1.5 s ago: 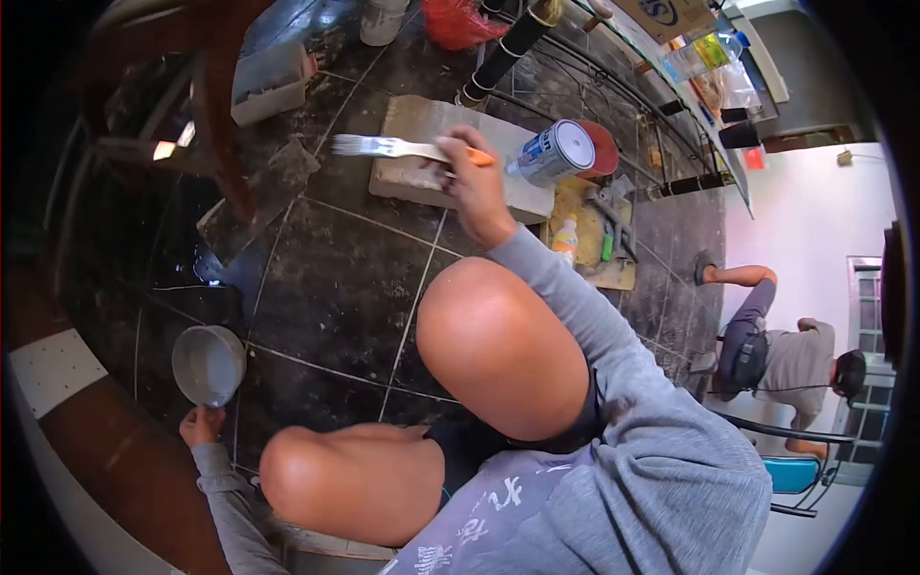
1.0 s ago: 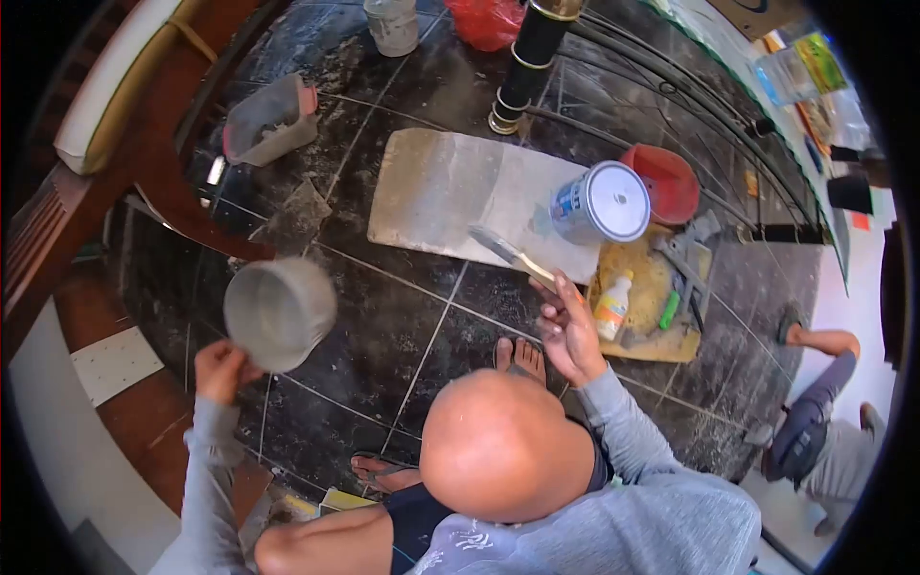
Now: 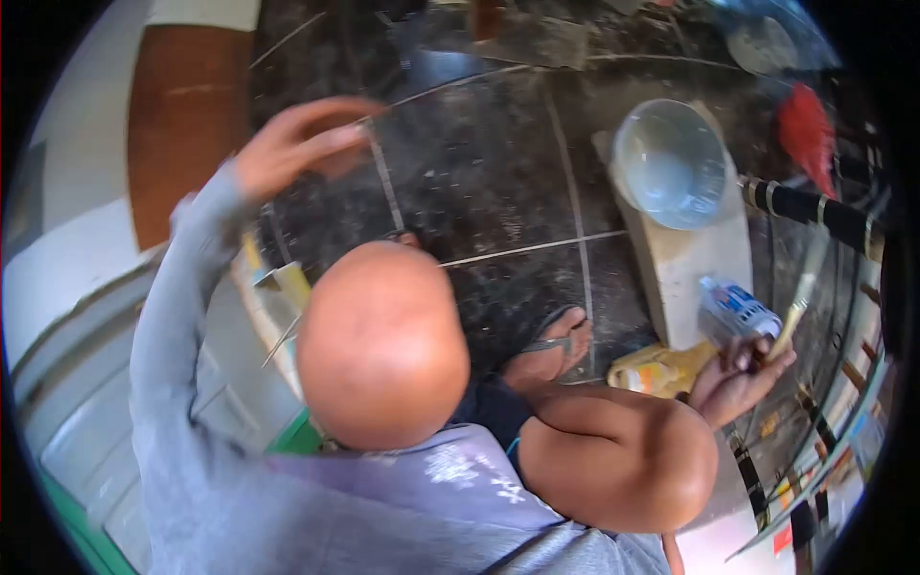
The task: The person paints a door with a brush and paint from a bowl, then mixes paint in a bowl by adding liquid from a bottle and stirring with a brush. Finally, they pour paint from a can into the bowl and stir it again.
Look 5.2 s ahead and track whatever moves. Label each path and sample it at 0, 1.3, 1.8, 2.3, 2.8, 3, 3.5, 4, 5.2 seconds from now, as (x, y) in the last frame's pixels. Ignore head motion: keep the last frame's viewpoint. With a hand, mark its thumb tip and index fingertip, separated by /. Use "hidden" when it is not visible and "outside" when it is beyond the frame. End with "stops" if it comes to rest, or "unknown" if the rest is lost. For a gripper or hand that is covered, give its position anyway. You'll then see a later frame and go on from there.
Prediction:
paintbrush with orange-tipped handle: (801, 298) (746, 212) (766, 216) (788, 271) (544, 116) (528, 110) (534, 107) (528, 104) (585, 134)
small rectangular yellowish tub: (285, 292) (299, 212) (472, 120) (533, 117) stops
thin metal stirring rod: (280, 342) hidden (519, 152) (586, 142) hidden hidden hidden hidden (601, 144)
left hand: (358, 135)/(376, 114) (260, 208)/(255, 208) (416, 124)/(415, 125) (481, 118)/(476, 128) (450, 107)/(455, 113) (488, 157)/(465, 104) (493, 161)/(461, 70) (499, 152)/(479, 63) (452, 89)/(457, 43)
right hand: (790, 358)/(778, 335) (703, 218)/(727, 235) (722, 236)/(756, 247) (755, 284)/(769, 295) (558, 151)/(565, 148) (524, 140)/(537, 139) (546, 107)/(555, 111) (549, 124)/(551, 118) unknown

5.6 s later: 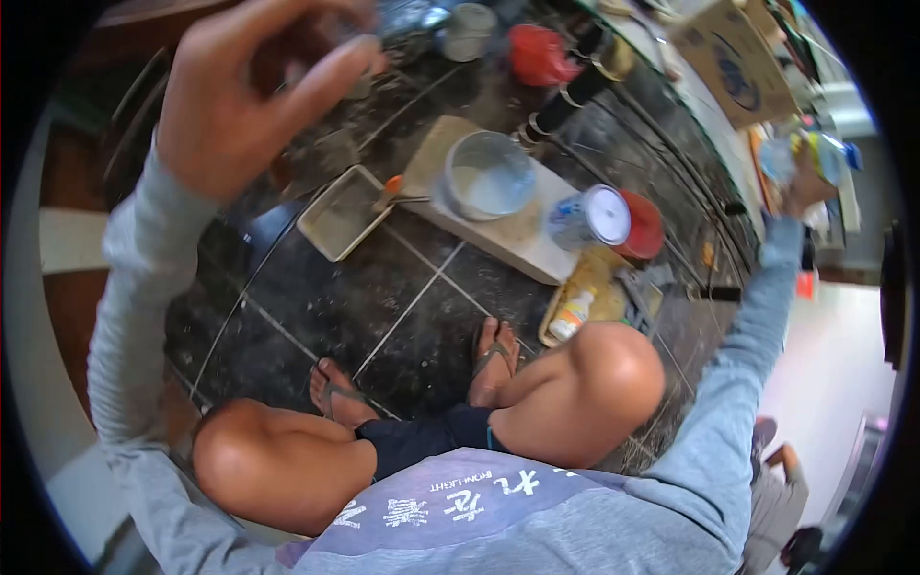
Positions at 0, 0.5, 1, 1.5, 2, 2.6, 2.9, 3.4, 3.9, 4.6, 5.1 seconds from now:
paintbrush with orange-tipped handle: (379, 203) (379, 203) (379, 203) (387, 187) (336, 206) (331, 205) (331, 205) (326, 206) (330, 216) stops
clear plastic bottle with yellow label: (808, 158) (438, 255) (406, 270) (412, 256) (400, 255) (398, 254) (397, 254) (398, 253) (380, 224) (382, 222) (385, 232)
blue bottle cap: (852, 155) (393, 211) hidden hidden hidden hidden hidden (299, 180) hidden hidden (309, 183)
left hand: (344, 72)/(350, 39) (405, 225)/(418, 182) (368, 150)/(361, 156) (389, 192)/(381, 180) (336, 187)/(321, 185) (331, 185)/(315, 184) (329, 184)/(314, 182) (317, 182)/(309, 172) (327, 186)/(330, 185) (330, 180)/(339, 182) (333, 193)/(325, 182)
right hand: (797, 134)/(814, 137) (411, 285)/(404, 193) (388, 290)/(392, 233) (393, 270)/(397, 221) (381, 269)/(383, 222) (378, 270)/(383, 223) (377, 268)/(384, 223) (377, 268)/(381, 220) (359, 240)/(367, 191) (359, 238)/(371, 189) (364, 248)/(371, 199)

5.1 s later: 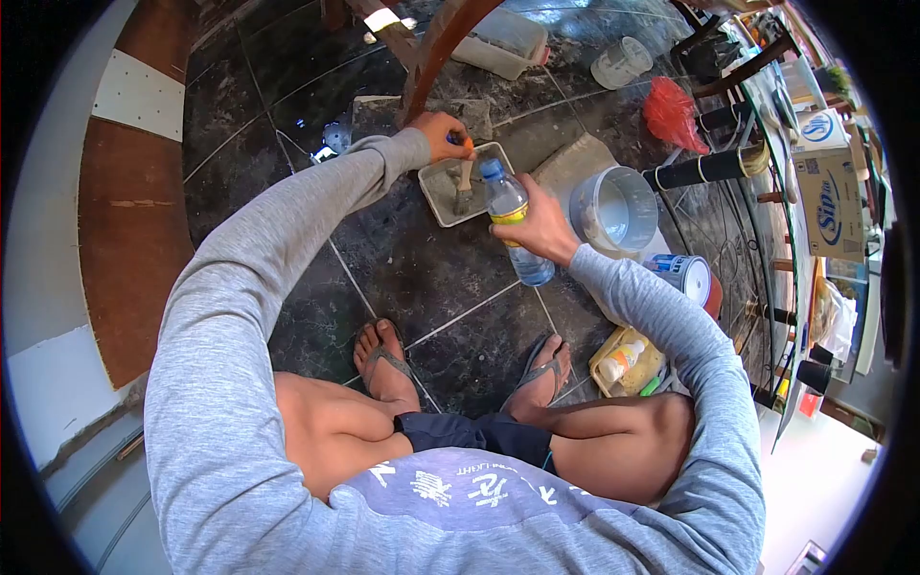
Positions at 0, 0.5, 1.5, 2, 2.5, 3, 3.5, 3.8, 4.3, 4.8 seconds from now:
paintbrush with orange-tipped handle: (464, 178) (480, 166) stops
clear plastic bottle with yellow label: (513, 220) (530, 230) (510, 239) (529, 244) (553, 279) (684, 389) (661, 374) stops
blue bottle cap: (454, 138) (442, 118) (488, 158) (561, 207) (660, 293) (727, 415) (695, 383) stops
left hand: (474, 159)/(463, 144) (451, 127)/(440, 110) (491, 176)/(491, 158) (542, 221)/(555, 196) (598, 304)/(639, 243) (691, 297)/(713, 268) (685, 311)/(701, 281) (687, 318)/(698, 286) (688, 322)/(698, 287) (714, 306)/(725, 269)
right hand: (499, 228)/(516, 183) (515, 239)/(536, 185) (502, 252)/(515, 201) (526, 265)/(544, 206) (565, 324)/(584, 251) (691, 379)/(714, 385) (666, 365)/(688, 377) (663, 367)/(684, 385) (658, 347)/(692, 356) (663, 290)/(696, 283)

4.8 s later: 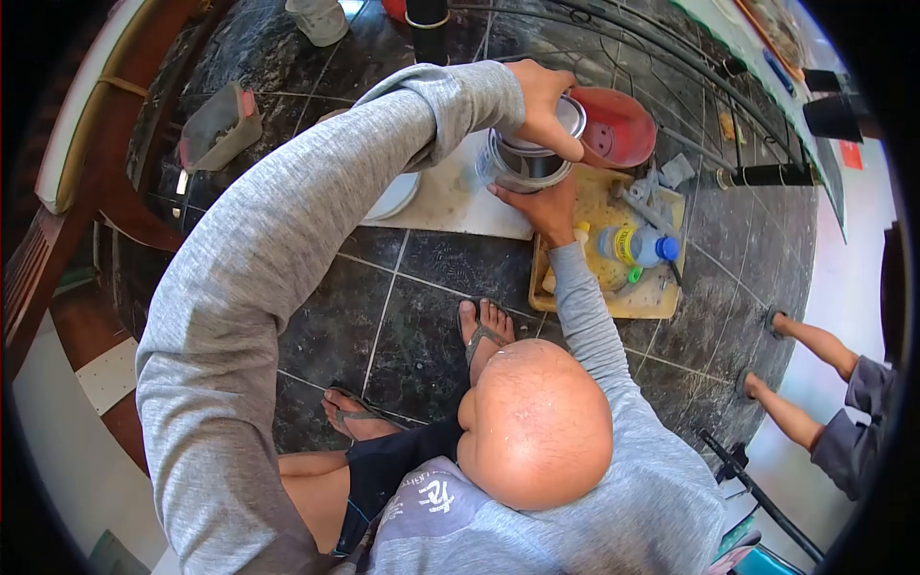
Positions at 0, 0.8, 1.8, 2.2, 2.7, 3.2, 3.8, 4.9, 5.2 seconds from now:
blue and white paint can: (526, 158) (460, 125) (408, 130) (411, 127) (406, 122) (408, 116) (427, 112) (436, 109) (445, 101)
round white can lid: (558, 119) (436, 32) (299, 81) (301, 79) (282, 80) (265, 83) (235, 98) (247, 127) (250, 128)
left hand: (565, 153)/(562, 83) (501, 74)/outside (367, 105)/(331, 2) (373, 99)/outside (361, 91)/outside (349, 85)/outside (321, 97)/outside (350, 134)/outside (352, 132)/outside
right hand: (493, 189)/(547, 132) (467, 180)/(471, 81) (435, 164)/(384, 97) (436, 160)/(379, 94) (431, 153)/(366, 93) (425, 150)/(363, 85) (384, 187)/(387, 74) (378, 178)/(388, 77) (385, 171)/(395, 67)

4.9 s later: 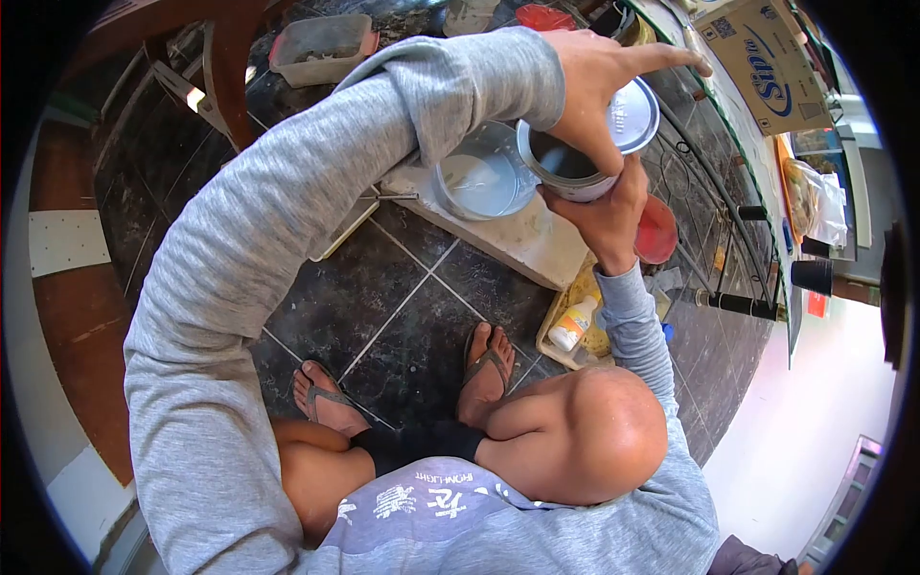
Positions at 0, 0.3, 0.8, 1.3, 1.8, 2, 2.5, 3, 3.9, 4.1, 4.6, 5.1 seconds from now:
clear plastic bottle with yellow label: (618, 333) (618, 333) (618, 333) (618, 333) (618, 333) (618, 333) (618, 333) (618, 333) (618, 333) (618, 333) (618, 333) (645, 318)
blue and white paint can: (571, 160) (577, 157) (581, 169) (580, 170) (606, 178) (628, 203) (584, 213) stops
round white can lid: (618, 115) (617, 116) (607, 145) (601, 154) (628, 167) (650, 189) (626, 200) (601, 211) stops
left hand: (609, 161)/(685, 67) (606, 160)/(682, 65) (582, 164)/(692, 100) (584, 175)/(690, 117) (658, 220)/(719, 104) (672, 159)/(687, 26) (509, 119)/(492, 21) (495, 113)/(480, 24) (462, 98)/(446, 17) (462, 100)/(446, 17) (457, 108)/(460, 72) (595, 148)/(607, 123)
right hand: (544, 190)/(605, 130) (550, 188)/(612, 128) (539, 187)/(605, 132) (541, 193)/(608, 142) (568, 202)/(621, 166) (520, 188)/(564, 149) (435, 165)/(466, 122) (428, 170)/(456, 133) (447, 175)/(469, 150) (449, 178)/(470, 156) (555, 352)/(572, 352) (617, 317)/(649, 327)

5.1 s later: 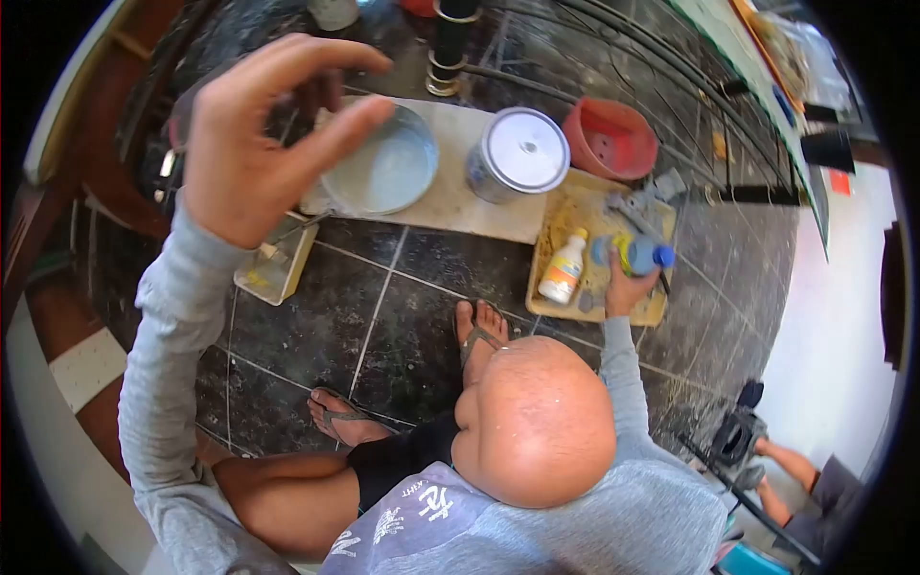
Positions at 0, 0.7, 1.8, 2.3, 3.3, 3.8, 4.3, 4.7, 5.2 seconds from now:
clear plastic bottle with yellow label: (630, 254) (481, 272) (454, 237) (458, 236) (459, 235) (436, 232) (450, 249) (601, 265) (617, 255)
blue bottle cap: (663, 256) (428, 263) (195, 50) (201, 50) (203, 58) (328, 154) (379, 215) (664, 252) (655, 269)
left hand: (378, 116)/(382, 72) (450, 246)/(481, 183) (159, 75)/(167, 67) (171, 73)/(175, 68) (182, 75)/(184, 68) (357, 159)/(350, 121) (397, 204)/(433, 159) (290, 203)/(284, 177) (316, 230)/(311, 212)
right hand: (611, 251)/(653, 251) (462, 298)/(477, 189) (441, 253)/(457, 179) (444, 253)/(464, 182) (442, 253)/(464, 183) (424, 248)/(438, 169) (438, 266)/(455, 180) (584, 264)/(640, 246) (610, 244)/(656, 253)

